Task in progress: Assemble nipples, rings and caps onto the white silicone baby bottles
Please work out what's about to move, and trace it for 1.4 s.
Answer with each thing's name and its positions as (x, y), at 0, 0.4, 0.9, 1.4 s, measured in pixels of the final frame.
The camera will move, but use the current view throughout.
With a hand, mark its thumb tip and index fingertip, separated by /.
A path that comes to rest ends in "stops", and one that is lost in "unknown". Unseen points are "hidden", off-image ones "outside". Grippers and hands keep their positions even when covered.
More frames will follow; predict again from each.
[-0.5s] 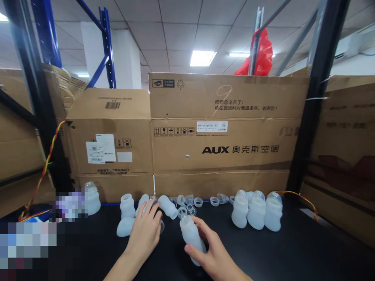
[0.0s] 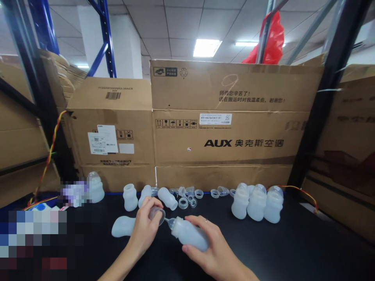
white silicone baby bottle: (191, 236) (189, 237) (182, 243) (190, 231)
clear dome cap: (156, 215) (167, 220) (169, 219) (172, 217)
left hand: (160, 209)/(162, 211) (165, 207)/(166, 220) (173, 217)/(174, 236) (181, 216)/(180, 217)
right hand: (186, 250)/(185, 221) (185, 250)/(183, 222) (189, 246)/(177, 230) (184, 245)/(186, 222)

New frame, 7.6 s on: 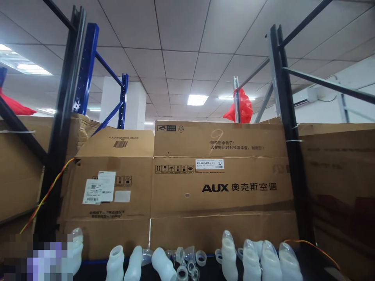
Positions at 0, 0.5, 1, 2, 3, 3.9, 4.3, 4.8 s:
white silicone baby bottle: (163, 265) (163, 265) (163, 265) outside (156, 269) stops
clear screw ring: (182, 273) (182, 273) (182, 273) hidden (184, 273) outside outside outside
clear silicone nipple: (194, 272) (194, 272) (194, 272) (199, 269) outside outside outside outside

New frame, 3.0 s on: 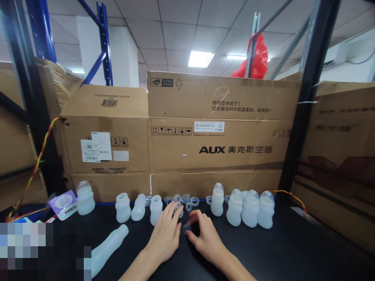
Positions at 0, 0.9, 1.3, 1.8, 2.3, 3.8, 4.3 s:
white silicone baby bottle: (156, 211) (156, 211) (156, 211) (156, 211) (153, 210) (193, 244) (194, 247)
clear screw ring: (179, 212) (182, 235) (183, 236) (183, 239) (185, 229) (194, 226) (197, 227)
clear silicone nipple: (186, 228) (183, 235) (184, 236) (183, 238) (186, 227) (195, 220) (203, 224)
left hand: (178, 223)/(186, 212) (183, 248)/(183, 224) (186, 247)/(184, 226) (187, 251)/(188, 237) (163, 208)/(154, 194) (197, 249)/(196, 228) (196, 251)/(195, 227)
right hand: (192, 233)/(190, 220) (190, 232)/(184, 225) (184, 231)/(180, 235) (186, 228)/(183, 235) (189, 219)/(185, 220) (197, 230)/(195, 198) (198, 234)/(194, 201)

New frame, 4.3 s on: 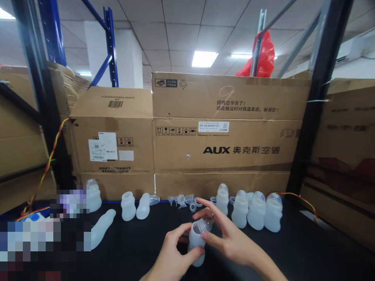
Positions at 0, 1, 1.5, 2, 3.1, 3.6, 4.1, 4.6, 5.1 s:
white silicone baby bottle: (197, 247) (198, 244) (198, 245) (199, 245) (199, 247) (188, 231) (179, 228) (175, 228) (178, 235)
clear screw ring: (200, 227) (198, 223) (199, 227) (202, 228) (199, 230) (194, 223) (186, 222) (181, 226) (185, 231)
clear silicone nipple: (206, 224) (198, 218) (199, 223) hidden hidden hidden (191, 219) (187, 225) (191, 230)
left hand: (200, 251)/(199, 227) (201, 250)/(202, 228) (202, 251)/(202, 229) (203, 253)/(205, 234) (201, 253)/(204, 232) (189, 233)/(190, 218) (182, 233)/(180, 211) (170, 242)/(177, 225) (184, 239)/(184, 223)
right hand: (201, 234)/(198, 201) (202, 222)/(196, 214) (201, 218)/(196, 206) (196, 220)/(198, 201) (196, 227)/(195, 225) (193, 216)/(192, 219) (192, 198)/(187, 194) (199, 210)/(192, 204) (191, 212)/(186, 201)

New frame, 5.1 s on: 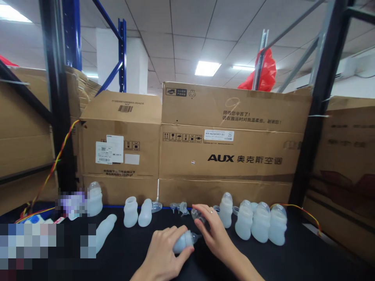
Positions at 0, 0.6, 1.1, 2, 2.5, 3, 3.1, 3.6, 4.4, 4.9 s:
white silicone baby bottle: (226, 212) (226, 212) (226, 212) (226, 212) (226, 212) (246, 209) (255, 211) (280, 213) (278, 215) (277, 217)
clear ring with nipple: (227, 201) (227, 201) (227, 201) (227, 201) (227, 201) (243, 203) hidden hidden hidden hidden
clear dome cap: (227, 197) (227, 197) (227, 197) (227, 197) (227, 197) (243, 200) (252, 202) (277, 203) (278, 204) (279, 205)
white silicone baby bottle: (182, 243) hidden hidden (244, 237) (289, 245) (292, 236) (292, 236) (298, 241) (313, 254) (313, 254)
clear screw ring: (190, 238) hidden hidden (247, 219) (293, 229) (296, 222) (296, 221) hidden hidden hidden
clear dome cap: (197, 215) (197, 225) (215, 221) (247, 213) (293, 224) (296, 218) (296, 217) hidden hidden (318, 235)
capped white baby bottle: (244, 220) (244, 220) (244, 220) (244, 220) (244, 220) (260, 224) (267, 224) (289, 226) (287, 230) (286, 232)
capped white baby bottle: (261, 223) (261, 223) (261, 223) (261, 223) (261, 223) (268, 213) (269, 209) (303, 224) stops
capped white baby bottle: (277, 225) (277, 225) (277, 225) (277, 225) (277, 225) (277, 225) (279, 216) (290, 207) (294, 209) (297, 210)
clear screw ring: hidden hidden (213, 217) (213, 217) (213, 217) (213, 217) (213, 217) (213, 217) (213, 217) (206, 228)
right hand: (197, 219)/(192, 207) (199, 229)/(198, 219) unknown

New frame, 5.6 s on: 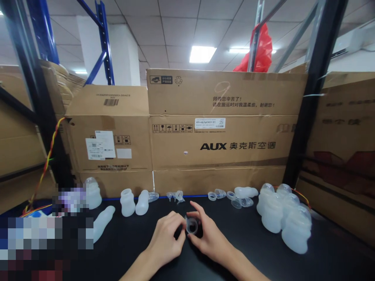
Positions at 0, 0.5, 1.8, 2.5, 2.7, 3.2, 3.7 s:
clear screw ring: (192, 226) (193, 217) (189, 222) (187, 222) (187, 223) (188, 225) (189, 220)
clear silicone nipple: (186, 221) (190, 218) (197, 223) (195, 221) (195, 223) (192, 226) (196, 220)
left hand: (182, 229)/(186, 233) (191, 233)/(188, 209) (192, 224)/(189, 215) (195, 227)/(191, 215) (193, 226)/(193, 214) (195, 231)/(194, 218) (139, 191)/(122, 182)
right hand: (194, 239)/(191, 203) (193, 226)/(197, 202) (192, 228)/(197, 237) (193, 226)/(196, 238) (192, 227)/(196, 239) (192, 227)/(194, 235) (199, 221)/(194, 223)

